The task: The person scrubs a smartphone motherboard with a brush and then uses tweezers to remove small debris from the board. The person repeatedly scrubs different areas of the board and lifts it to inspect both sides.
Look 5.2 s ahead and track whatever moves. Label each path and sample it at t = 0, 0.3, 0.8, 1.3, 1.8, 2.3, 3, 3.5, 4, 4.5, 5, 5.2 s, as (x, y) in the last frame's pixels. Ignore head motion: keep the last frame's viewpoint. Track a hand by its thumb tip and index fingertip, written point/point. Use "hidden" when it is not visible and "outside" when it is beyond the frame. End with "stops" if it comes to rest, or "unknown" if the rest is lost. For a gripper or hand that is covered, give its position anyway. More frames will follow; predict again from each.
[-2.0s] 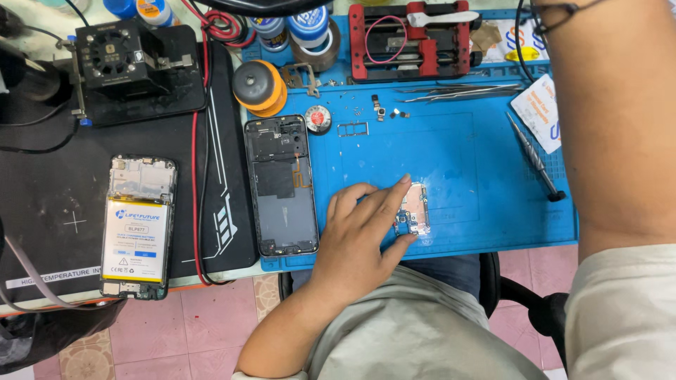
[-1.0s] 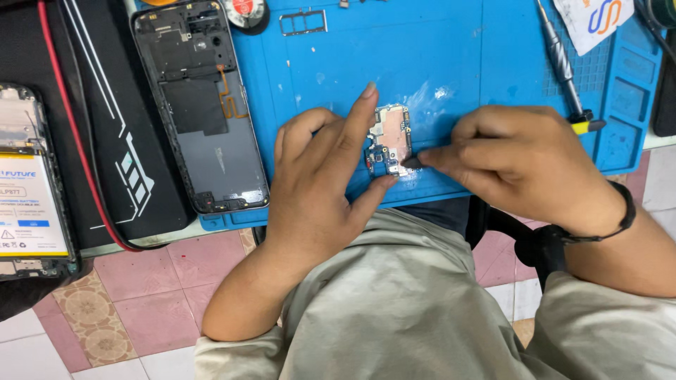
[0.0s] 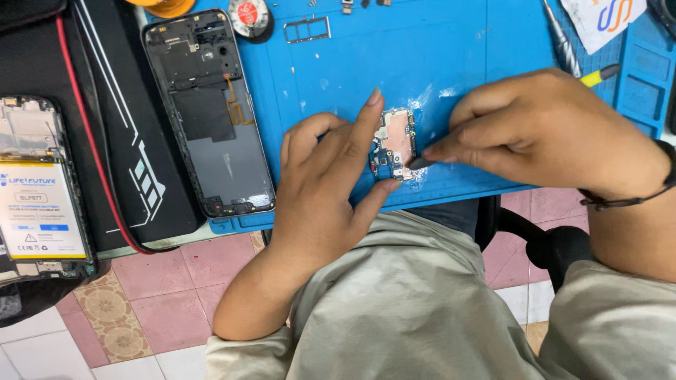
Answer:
blue phone motherboard with copper shielding: (393, 145) (393, 148) (389, 145) (391, 144) (391, 147) (394, 150) (395, 149) (397, 149) (398, 150) (403, 152) (414, 149) (434, 122)
black and yellow brush: (514, 117) (519, 92) (505, 58) (511, 59) (513, 68) (528, 98) (532, 95) (536, 97) (521, 118) (550, 75) (579, 33) (579, 33)
left hand: (395, 184)/(374, 95) (395, 187)/(374, 96) (396, 184)/(318, 76) (396, 187)/(304, 83) (395, 186)/(315, 83) (394, 187)/(342, 91) (394, 188)/(349, 90) (394, 189)/(352, 88) (394, 189)/(356, 92) (396, 190)/(364, 92) (405, 192)/(369, 96) (427, 196)/(385, 99)
right hand: (450, 141)/(462, 135) (452, 120)/(450, 113) (403, 104)/(410, 99) (402, 108)/(424, 105) (406, 112)/(440, 107) (449, 126)/(450, 113) (451, 144)/(463, 139) (450, 146)/(459, 141) (454, 157)/(452, 150) (560, 55)/(544, 38) (444, 131)/(431, 109) (479, 115)/(471, 90)

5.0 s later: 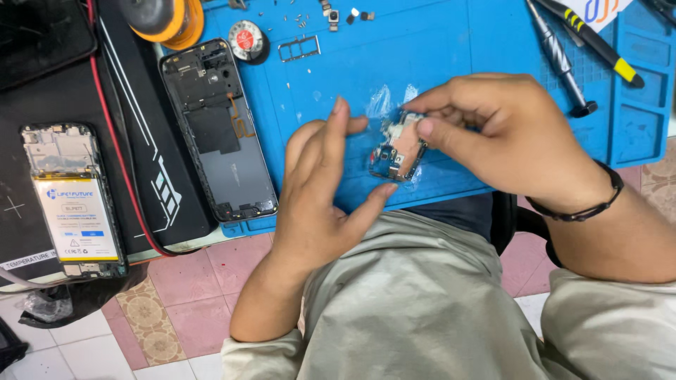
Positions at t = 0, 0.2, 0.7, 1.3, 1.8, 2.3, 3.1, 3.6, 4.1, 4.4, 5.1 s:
blue phone motherboard with copper shielding: (399, 146) (410, 119) (408, 125) (411, 132) (410, 138) (408, 138) (409, 140) (409, 143) (422, 113) (459, 134) (452, 148)
left hand: (391, 186)/(338, 98) (409, 189)/(356, 100) (393, 174)/(359, 105) (393, 180)/(361, 108) (393, 183)/(369, 115) (391, 183)/(366, 114) (391, 184)/(367, 112) (391, 185)/(365, 115) (418, 173)/(368, 117) (446, 202)/(394, 151) (456, 204)/(405, 166)
right hand: (425, 127)/(413, 107) (456, 109)/(448, 87) (451, 138)/(444, 84) (452, 152)/(449, 95) (450, 157)/(448, 101) (446, 159)/(449, 103) (445, 159)/(449, 106) (446, 163)/(450, 110) (438, 161)/(483, 61) (464, 173)/(523, 63) (456, 188)/(497, 88)

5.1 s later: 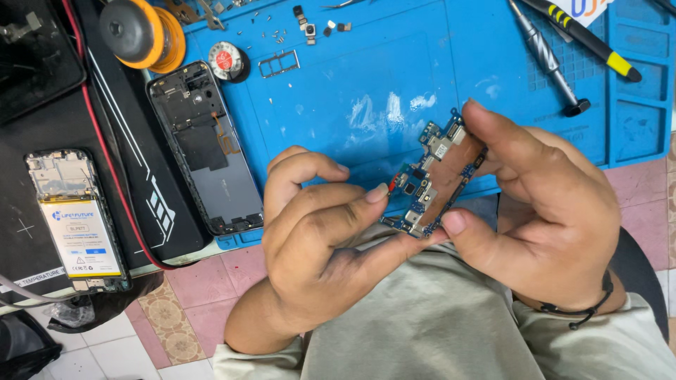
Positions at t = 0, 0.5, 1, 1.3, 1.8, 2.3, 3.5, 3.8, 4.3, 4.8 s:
left hand: (440, 236)/(376, 204) (436, 238)/(382, 201) (438, 241)/(383, 205) (436, 241)/(381, 206) (438, 252)/(381, 187) unknown
right hand: (443, 215)/(486, 111) (442, 212)/(485, 113) (442, 213)/(485, 115) (437, 214)/(482, 121) (472, 221)/(523, 121) unknown

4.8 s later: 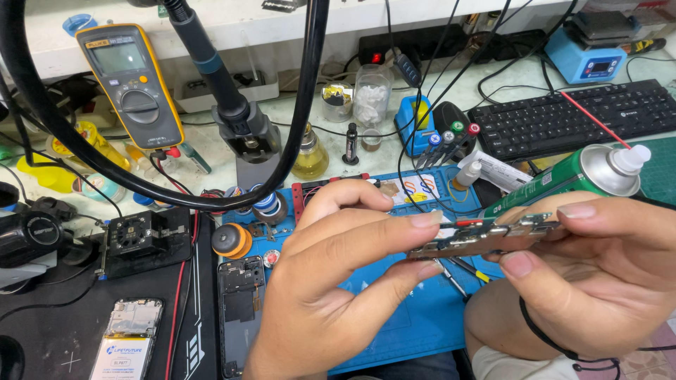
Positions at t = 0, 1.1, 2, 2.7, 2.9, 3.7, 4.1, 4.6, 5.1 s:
blue phone motherboard with copper shielding: (483, 236) (481, 216) (482, 211) (473, 214) (473, 214) (471, 210) stops
left hand: (434, 273)/(427, 225) (428, 279)/(421, 184) (419, 278)/(420, 184) (420, 272)/(411, 192) (421, 271)/(409, 193) (425, 267)/(412, 181) (428, 267)/(417, 185) stops
right hand: (519, 253)/(575, 203) (527, 238)/(582, 170) (533, 235)/(579, 166) (523, 238)/(566, 172) (521, 238)/(567, 172) (514, 234)/(556, 174) (518, 233)/(556, 173) (518, 230)/(554, 168) (512, 231)/(548, 175)

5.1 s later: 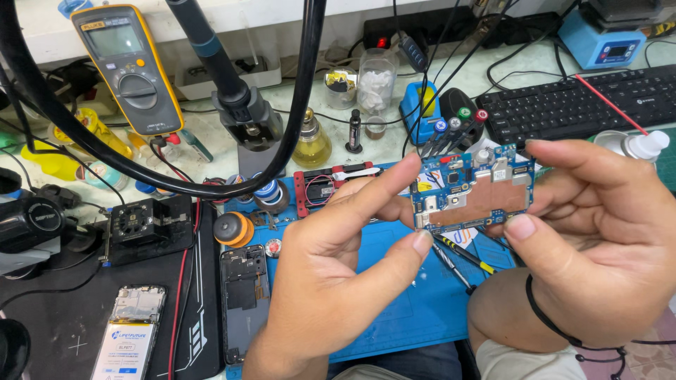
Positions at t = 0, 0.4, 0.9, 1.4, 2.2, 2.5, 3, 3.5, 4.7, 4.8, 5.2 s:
blue phone motherboard with copper shielding: (471, 190) (472, 191) (470, 190) (467, 188) (466, 190) (469, 189) (465, 190) (472, 190) (477, 193) (482, 191) (341, 205)
left hand: (426, 253)/(412, 170) (427, 251)/(411, 169) (424, 251)/(410, 168) (421, 246)/(406, 163) (425, 245)/(405, 164) (429, 254)/(407, 162) (433, 244)/(406, 162) (426, 253)/(410, 167) (440, 254)/(412, 161) (432, 255)/(396, 157) (368, 321)/(321, 269)
right hand: (514, 212)/(551, 154) (515, 214)/(555, 149) (511, 213)/(556, 147) (510, 212)/(559, 148) (508, 215)/(556, 150) (510, 215)/(557, 150) (504, 214)/(554, 155) (512, 213)/(565, 149) (523, 219)/(572, 152) (527, 212)/(580, 144) (401, 218)/(391, 177)

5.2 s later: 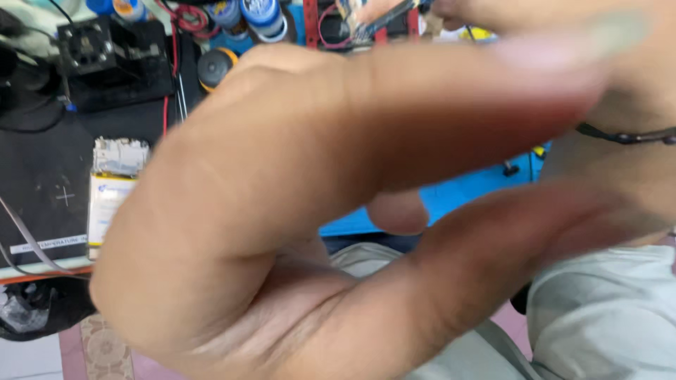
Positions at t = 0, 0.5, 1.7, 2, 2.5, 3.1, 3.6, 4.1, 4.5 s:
blue phone motherboard with copper shielding: (378, 19) (379, 171) (368, 171) (368, 170) (371, 167) (376, 163) (372, 158) (371, 170) (378, 174)
left hand: (421, 179)/(366, 78) (358, 213)/(345, 184) (351, 193)/(345, 152) (352, 190)/(344, 151) (352, 188)/(344, 149) (355, 187)/(354, 171) (354, 185)/(351, 159) (356, 186)/(348, 154) (346, 192)/(351, 167)
right hand: (472, 47)/outside (407, 180)/(398, 148) (391, 191)/(392, 159) (391, 186)/(396, 157) (392, 183)/(398, 155) (403, 183)/(405, 176) (408, 176)/(413, 161) (385, 188)/(394, 158) (400, 190)/(401, 181)

